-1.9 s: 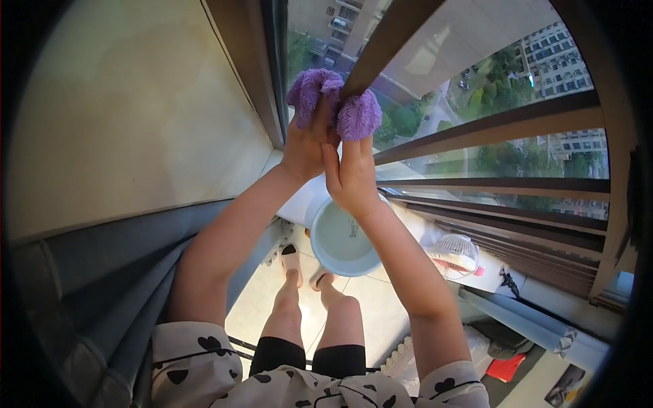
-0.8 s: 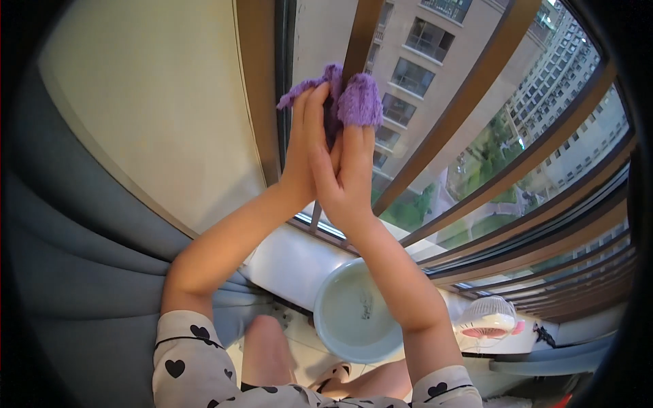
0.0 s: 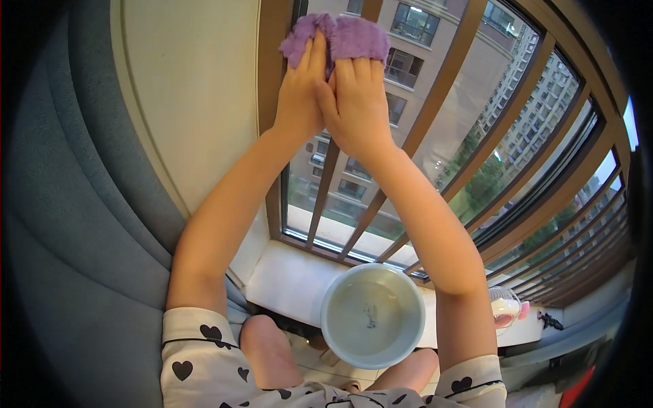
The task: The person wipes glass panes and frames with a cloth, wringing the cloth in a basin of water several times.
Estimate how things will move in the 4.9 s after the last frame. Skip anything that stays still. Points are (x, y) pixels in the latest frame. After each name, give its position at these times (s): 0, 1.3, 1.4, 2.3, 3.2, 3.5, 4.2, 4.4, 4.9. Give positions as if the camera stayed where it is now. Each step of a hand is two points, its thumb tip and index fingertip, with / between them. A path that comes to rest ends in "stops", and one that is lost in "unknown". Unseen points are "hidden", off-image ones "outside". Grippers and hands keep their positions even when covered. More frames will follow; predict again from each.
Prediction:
purple cleaning cloth: (335, 39) (317, 193) (316, 199) (303, 170) (289, 236) (295, 202) (290, 248) (299, 222) (358, 149)
left hand: (338, 71)/(322, 31) (313, 207)/(307, 187) (311, 209)/(307, 191) (309, 193)/(305, 170) (285, 229)/(291, 225) (289, 212)/(292, 198) (289, 233)/(296, 229) (301, 237)/(295, 214) (372, 193)/(371, 162)
right hand: (325, 82)/(333, 60) (316, 205)/(329, 182) (319, 214)/(327, 192) (286, 192)/(294, 174) (280, 230)/(287, 228) (280, 214)/(293, 201) (280, 236)/(285, 235) (286, 241)/(296, 219) (330, 172)/(344, 151)

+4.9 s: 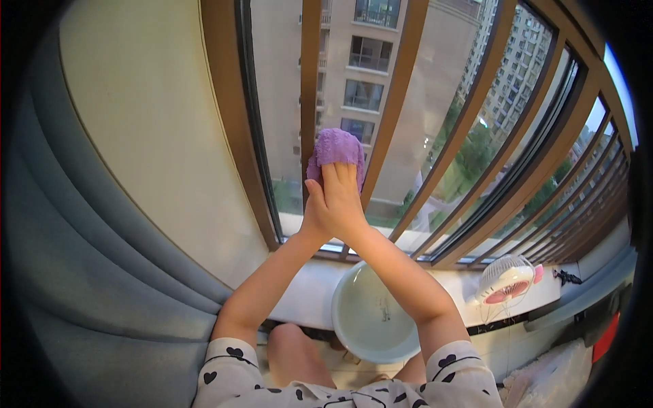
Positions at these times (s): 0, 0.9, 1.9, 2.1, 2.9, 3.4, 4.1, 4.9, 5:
purple cleaning cloth: (336, 153) outside (339, 133) (337, 112) (327, 236) (327, 247) (320, 258) (329, 258) (328, 258)
left hand: (359, 194)/(352, 163) outside (353, 179)/(337, 144) (355, 158)/(341, 124) (332, 253)/(328, 238) (327, 262)/(323, 255) (319, 269)/(316, 262) (327, 264)/(328, 261) (321, 269)/(322, 266)
right hand: (312, 183)/(321, 158) outside (314, 177)/(328, 144) (320, 155)/(330, 129) (316, 250)/(328, 237) (319, 248)/(326, 250) (307, 259)/(316, 258) (318, 252)/(328, 259) (315, 256)/(326, 260)

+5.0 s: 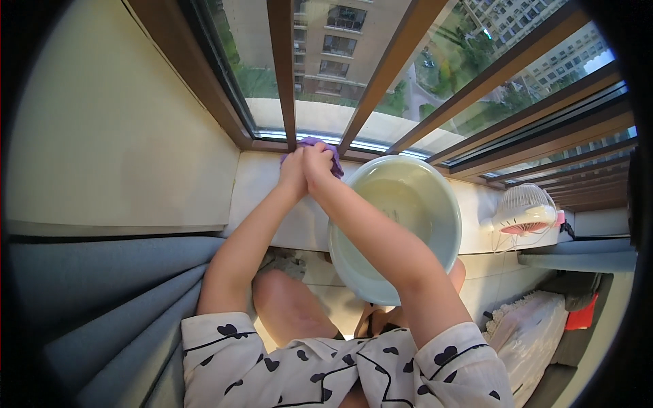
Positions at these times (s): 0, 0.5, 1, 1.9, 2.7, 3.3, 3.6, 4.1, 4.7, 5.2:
purple cleaning cloth: (320, 151) (321, 148) (277, 139) (292, 141) (295, 137) hidden hidden hidden hidden outside
left hand: (312, 165)/(312, 162) (318, 171)/(314, 157) (274, 157)/(268, 142) (296, 152)/(286, 132) (296, 152)/(278, 136) unknown
right hand: (304, 149)/(319, 153) (304, 151)/(323, 153) (263, 138)/(267, 142) (291, 147)/(297, 130) (295, 142)/(306, 122) unknown

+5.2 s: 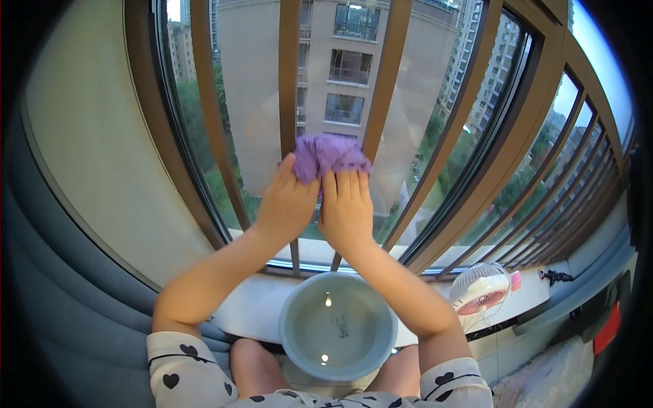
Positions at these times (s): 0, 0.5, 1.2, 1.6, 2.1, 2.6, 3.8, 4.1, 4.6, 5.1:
purple cleaning cloth: (331, 156) (328, 160) (318, 239) (316, 261) (302, 274) (321, 248) (352, 175) (378, 39) (391, 24) (343, 220)
left hand: (310, 190)/(313, 176) (322, 201)/(321, 178) (307, 264)/(312, 253) (311, 281)/(315, 268) (303, 277)/(311, 279) (304, 257)/(320, 257) (347, 192)/(346, 167) (370, 58)/(362, 38) (394, 41)/(393, 13) (340, 232)/(337, 220)
right hand: (326, 199)/(326, 166) (335, 199)/(328, 173) (319, 267)/(315, 247) (308, 269)/(313, 259) (302, 263)/(302, 264) (312, 250)/(313, 244) (366, 187)/(369, 165) (401, 52)/(405, 30) (401, 36)/(389, 15) (353, 226)/(359, 219)

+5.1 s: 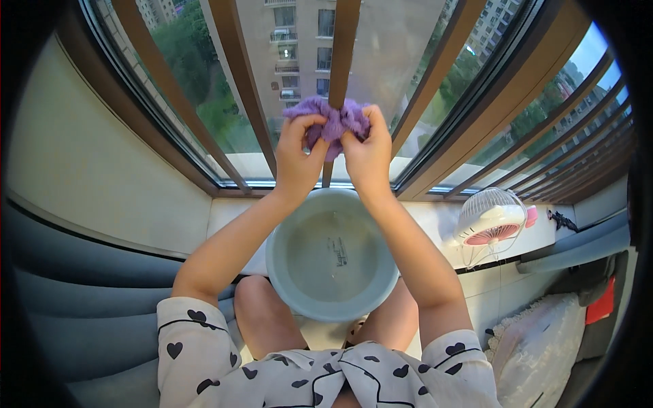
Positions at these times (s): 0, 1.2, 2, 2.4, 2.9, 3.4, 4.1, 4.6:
purple cleaning cloth: (330, 120) (355, 87) hidden hidden outside outside (362, 135) (354, 143)
left hand: (327, 136)/(321, 120) (350, 117)/(350, 85) outside unknown
right hand: (343, 127)/(350, 118) (382, 96)/(395, 76) unknown

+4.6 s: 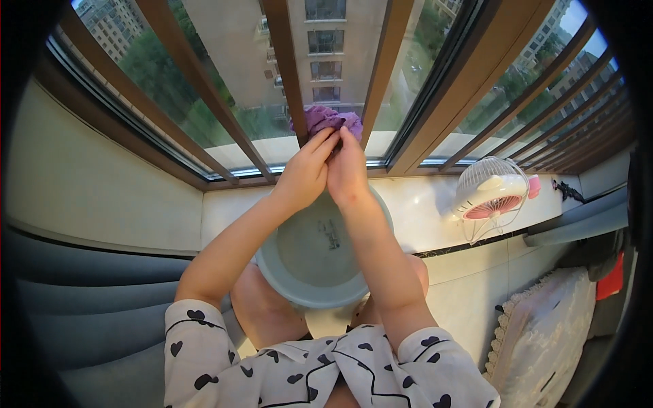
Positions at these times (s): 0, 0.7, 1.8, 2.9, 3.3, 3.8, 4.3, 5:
purple cleaning cloth: (331, 122) (336, 148) (384, 238) (345, 226) (341, 180) (331, 172) (320, 181) (334, 173)
pale blue plastic basin: (323, 242) (323, 242) (318, 237) (261, 238) stops
left hand: (324, 159)/(337, 134) (340, 158)/(342, 157) (258, 213)/(257, 197) (268, 234)/(270, 213) (351, 188)/(335, 178) (327, 182)/(312, 179) (332, 184)/(312, 180) (334, 173)/(338, 169)
right hand: (347, 125)/(332, 120) (351, 148)/(344, 142) (395, 229)/(386, 220) (355, 222)/(350, 208) (357, 187)/(354, 179) (333, 169)/(325, 175) (328, 172)/(320, 175) (336, 176)/(334, 171)

